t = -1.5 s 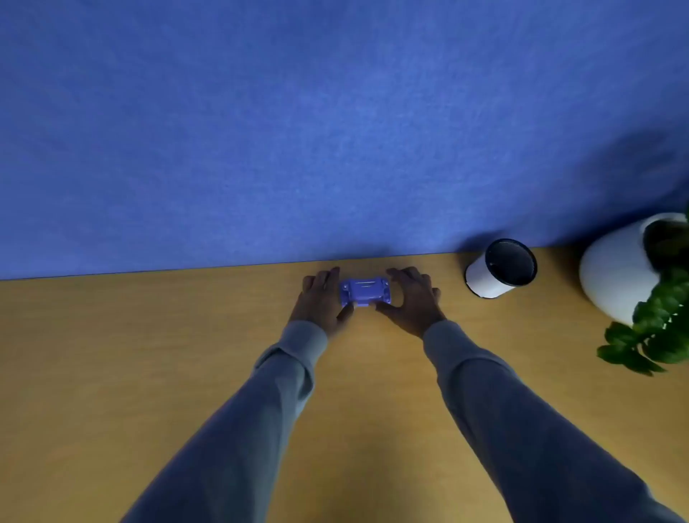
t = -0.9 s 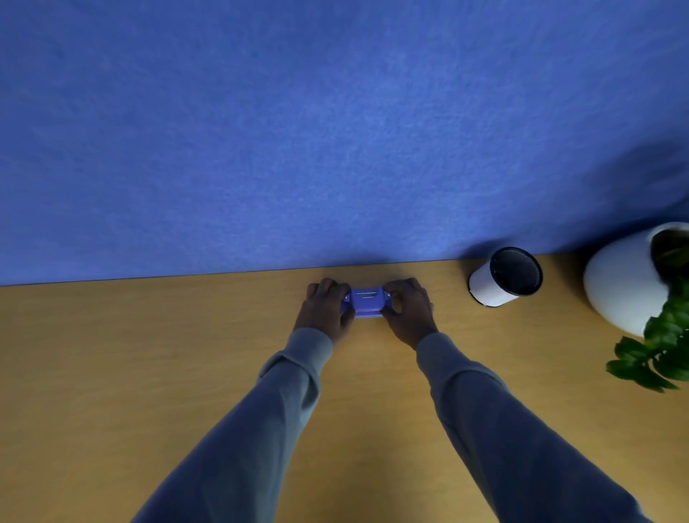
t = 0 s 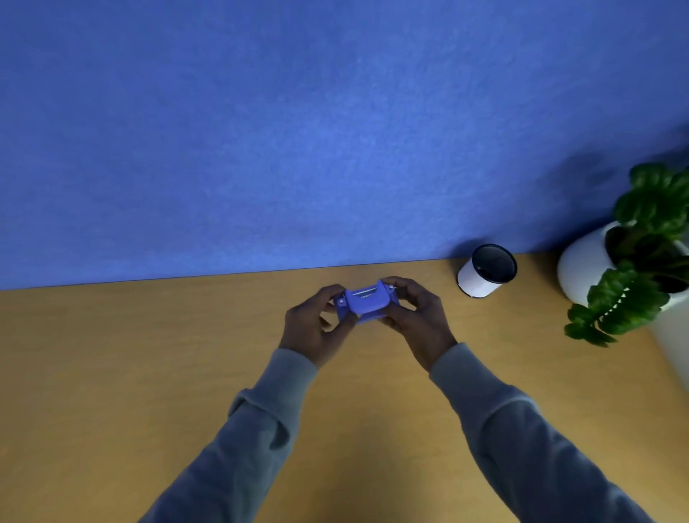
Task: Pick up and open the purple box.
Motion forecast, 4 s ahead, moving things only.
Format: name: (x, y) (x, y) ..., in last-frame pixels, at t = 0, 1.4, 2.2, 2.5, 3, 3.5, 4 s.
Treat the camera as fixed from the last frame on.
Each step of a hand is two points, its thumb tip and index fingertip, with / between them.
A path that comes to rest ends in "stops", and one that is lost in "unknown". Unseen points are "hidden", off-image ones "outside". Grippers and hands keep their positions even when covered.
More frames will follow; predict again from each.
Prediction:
purple box-like hole punch: (366, 302) (367, 396) (382, 402) (386, 400) (384, 395) (380, 383) (366, 360)
left hand: (352, 315)/(346, 291) (364, 395)/(366, 385) (373, 399)/(379, 389) (379, 396)/(383, 385) (379, 395)/(385, 380) (374, 384)/(378, 373) (359, 353)/(364, 351)
right hand: (379, 305)/(380, 284) (389, 357)/(379, 350) (387, 364)/(381, 367) (367, 348)/(361, 356) (360, 351)/(355, 352) (373, 321)/(363, 330) (398, 389)/(381, 372)

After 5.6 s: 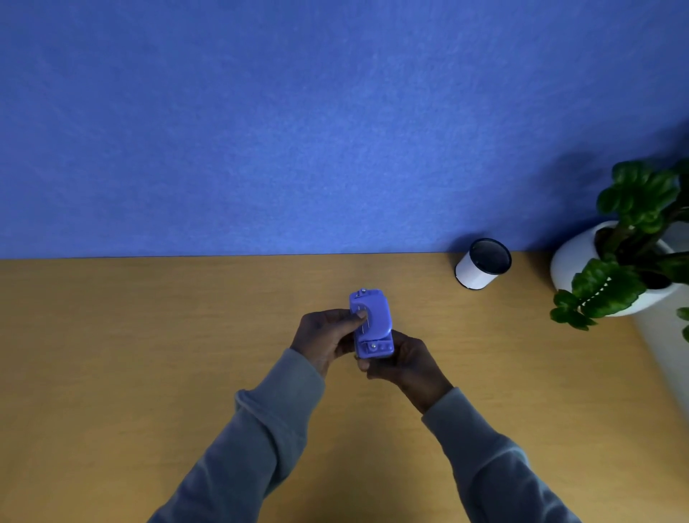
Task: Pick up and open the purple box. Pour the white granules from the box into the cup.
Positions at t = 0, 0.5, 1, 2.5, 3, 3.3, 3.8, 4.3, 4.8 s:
purple box-like hole punch: (371, 324) (384, 327) (385, 338) (387, 322) (383, 320) (339, 307) (323, 325) (326, 337) (323, 340)
translucent plastic tray: hidden hidden hidden hidden (394, 348) (397, 326) (402, 324) (405, 327) (405, 330)
left hand: (365, 311)/(368, 322) (379, 317)/(382, 323) (380, 328)/(378, 328) (409, 321)/(385, 346) (406, 310)/(384, 326) (351, 298)/(337, 314) (337, 320)/(326, 332) (340, 329)/(326, 338) (336, 333)/(321, 341)
right hand: (361, 367)/(360, 347) (412, 296)/(364, 302) (393, 310)/(360, 304) (391, 310)/(361, 306) (399, 308)/(370, 305) (405, 300)/(378, 291) (411, 298)/(385, 287) (412, 301)/(386, 292) (413, 304)/(386, 295)

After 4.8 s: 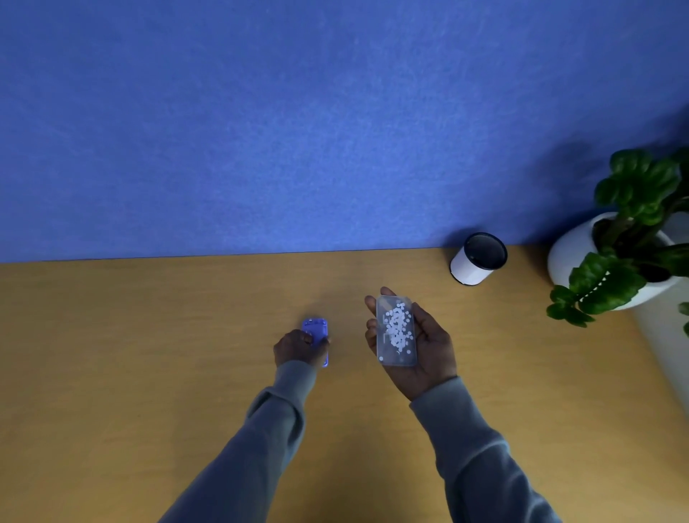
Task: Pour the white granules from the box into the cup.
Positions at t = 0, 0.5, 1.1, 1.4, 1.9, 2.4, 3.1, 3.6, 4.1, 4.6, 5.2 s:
translucent plastic tray: (396, 331) (422, 293) (455, 306) (453, 315) (455, 317) (454, 303) (471, 279) (479, 270) (500, 254) (489, 243) (492, 243)
left hand: (327, 334)/(312, 342) (358, 303)/(346, 316) (431, 326)/(428, 328) (416, 315)/(422, 315) (423, 307)/(429, 311) (422, 293)/(427, 297) (409, 273)/(400, 252) (402, 283)/(387, 264) stops
right hand: (405, 304)/(377, 295) (442, 265)/(415, 252) (484, 276)/(463, 273) (487, 305)/(455, 289) (489, 310)/(459, 303) (481, 293)/(467, 298) (495, 275)/(483, 274) (503, 267)/(490, 270) (532, 246)/(510, 256) (499, 239)/(499, 244) (496, 238)/(496, 247)

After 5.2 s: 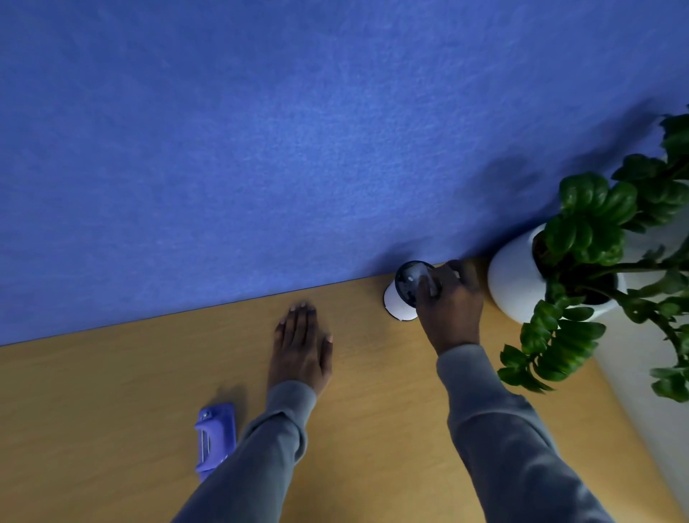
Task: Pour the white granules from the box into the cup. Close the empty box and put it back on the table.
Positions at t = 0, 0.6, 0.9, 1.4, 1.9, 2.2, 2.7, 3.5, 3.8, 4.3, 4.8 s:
translucent plastic tray: (426, 280) (423, 282) (420, 282) (424, 285) (447, 283) (430, 289) (354, 355) (301, 422) (289, 452) (279, 459) (289, 449)
left hand: (325, 337)/(307, 313) (324, 338)/(307, 312) (324, 337)/(307, 312) (324, 336)/(307, 312) (328, 339)/(306, 312) (327, 332)/(308, 318) (319, 336)/(334, 347) (279, 432)/(285, 435) (264, 461)/(269, 476) (245, 483)/(262, 497) (230, 449)/(207, 450)
right hand: (430, 276)/(432, 283) (421, 275)/(425, 276) (425, 284)/(426, 279) (427, 284)/(430, 283) (465, 291)/(465, 290) (451, 302)/(444, 298) (378, 355)/(376, 358) (351, 390)/(302, 373) (331, 394)/(284, 402) (310, 389)/(244, 391) (307, 389)/(254, 394)

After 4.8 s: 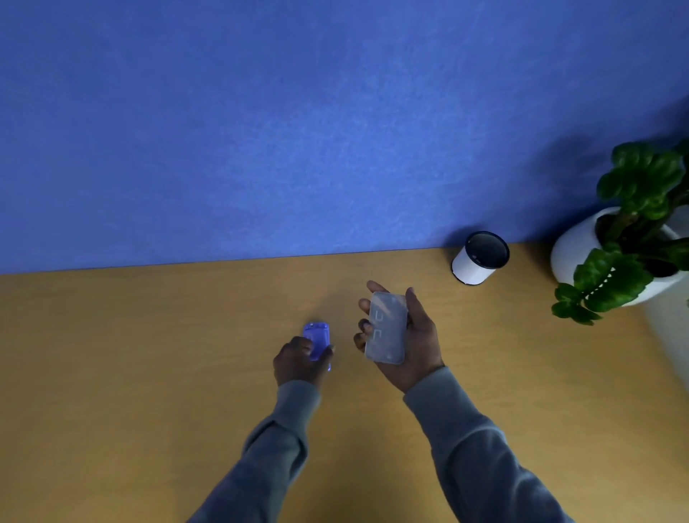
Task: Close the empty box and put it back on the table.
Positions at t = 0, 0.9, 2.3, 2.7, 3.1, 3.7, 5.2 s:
purple box-like hole punch: (317, 344) (344, 330) (393, 338) (408, 332) (390, 333) (389, 331) (364, 309)
translucent plastic tray: (386, 328) (395, 344) hidden hidden hidden hidden hidden
left hand: (330, 346)/(312, 347) (359, 330)/(340, 337) (416, 345)/(388, 326) (390, 357)/(389, 350) (366, 342)/(368, 342) (368, 350)/(371, 332) (352, 323)/(344, 304)
right hand: (402, 290)/(365, 288) (409, 307)/(367, 311) (417, 302)/(372, 298) (434, 300)/(400, 291) (420, 314)/(397, 305) (421, 325)/(405, 312) (377, 322)/(373, 300)

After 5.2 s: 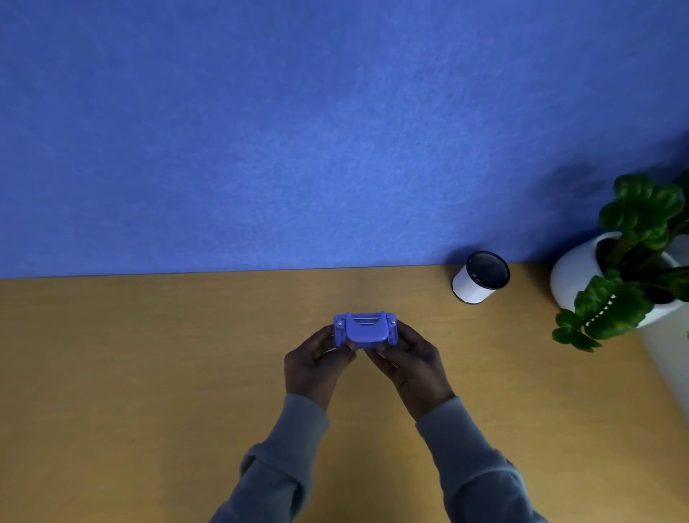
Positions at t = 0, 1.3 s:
purple box-like hole punch: (365, 329) (357, 310)
left hand: (353, 342)/(346, 323) (339, 322)/(337, 311)
right hand: (378, 342)/(374, 319) (372, 317)/(370, 304)

